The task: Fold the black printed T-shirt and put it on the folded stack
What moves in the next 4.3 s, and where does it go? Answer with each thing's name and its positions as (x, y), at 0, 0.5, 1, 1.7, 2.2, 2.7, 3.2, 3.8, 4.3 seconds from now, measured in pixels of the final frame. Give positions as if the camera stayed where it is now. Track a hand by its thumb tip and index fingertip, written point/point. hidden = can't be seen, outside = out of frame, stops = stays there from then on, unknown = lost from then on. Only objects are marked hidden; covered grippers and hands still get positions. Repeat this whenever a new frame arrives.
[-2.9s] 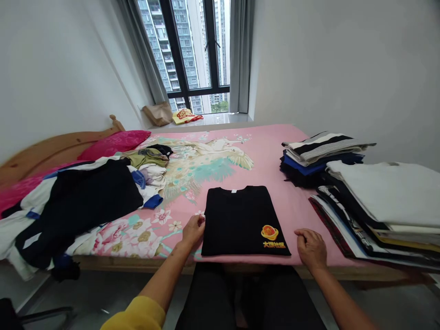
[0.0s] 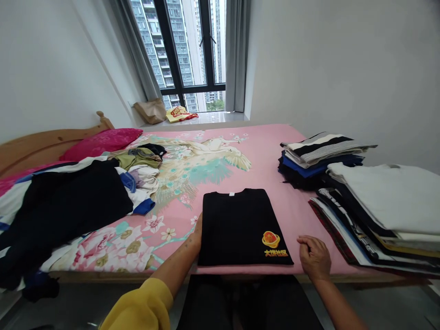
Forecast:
right hand: (305, 243)/(299, 241) (304, 244)/(298, 241) (305, 244)/(299, 242) (305, 243)/(299, 241) (306, 244)/(299, 242) (305, 243)/(299, 241) (240, 211)/(237, 202) (272, 235)/(276, 223) (286, 246)/(286, 248)

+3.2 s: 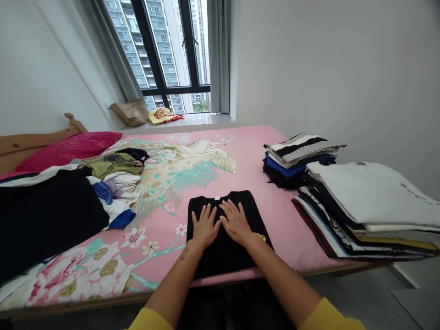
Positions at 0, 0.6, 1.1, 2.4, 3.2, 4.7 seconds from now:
black printed T-shirt: (227, 234) (227, 234) (230, 239) (230, 243) (228, 240) (227, 234)
left hand: (218, 222)/(214, 209) (201, 252)/(194, 235) (190, 261)/(188, 266) (193, 270)/(183, 279) (191, 261)/(183, 274) (189, 204)/(189, 204)
right hand: (226, 217)/(223, 208) (259, 239)/(263, 226) (272, 248)/(273, 250) (270, 252)/(273, 258) (271, 256)/(275, 263) (252, 197)/(253, 200)

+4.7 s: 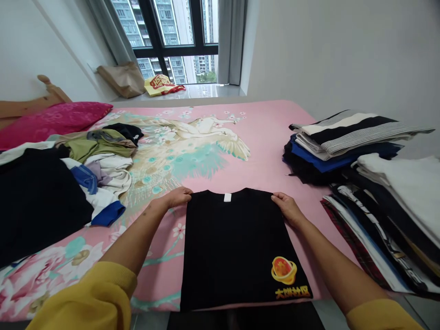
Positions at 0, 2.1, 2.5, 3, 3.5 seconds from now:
black printed T-shirt: (238, 246) (237, 243) (236, 242) (235, 255) outside
left hand: (189, 201)/(189, 200) (185, 228)/(181, 216) (200, 264)/(195, 253) (204, 250)/(209, 246) unknown
right hand: (270, 196)/(270, 198) (267, 214)/(275, 199) (289, 262)/(290, 249) (298, 257)/(292, 247) unknown

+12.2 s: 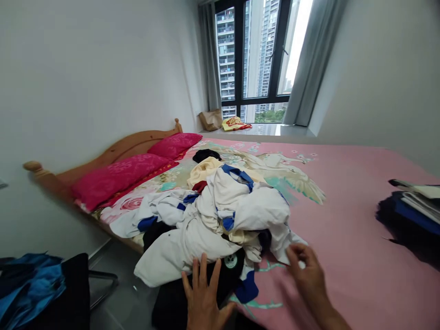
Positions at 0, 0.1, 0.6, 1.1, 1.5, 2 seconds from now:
heap of unfolded clothes: (220, 225) (220, 225) (213, 211) (173, 172) (175, 184) (175, 184)
white top with blue cuffs: hidden hidden (213, 259) (194, 218) (198, 221) (204, 220)
left hand: (222, 291)/(217, 258) (211, 284)/(201, 255) (176, 224)/(169, 215) (164, 187)/(153, 180) (208, 222)/(207, 215) (224, 223)/(222, 227)
right hand: (286, 248)/(287, 244) (286, 228)/(295, 218) unknown

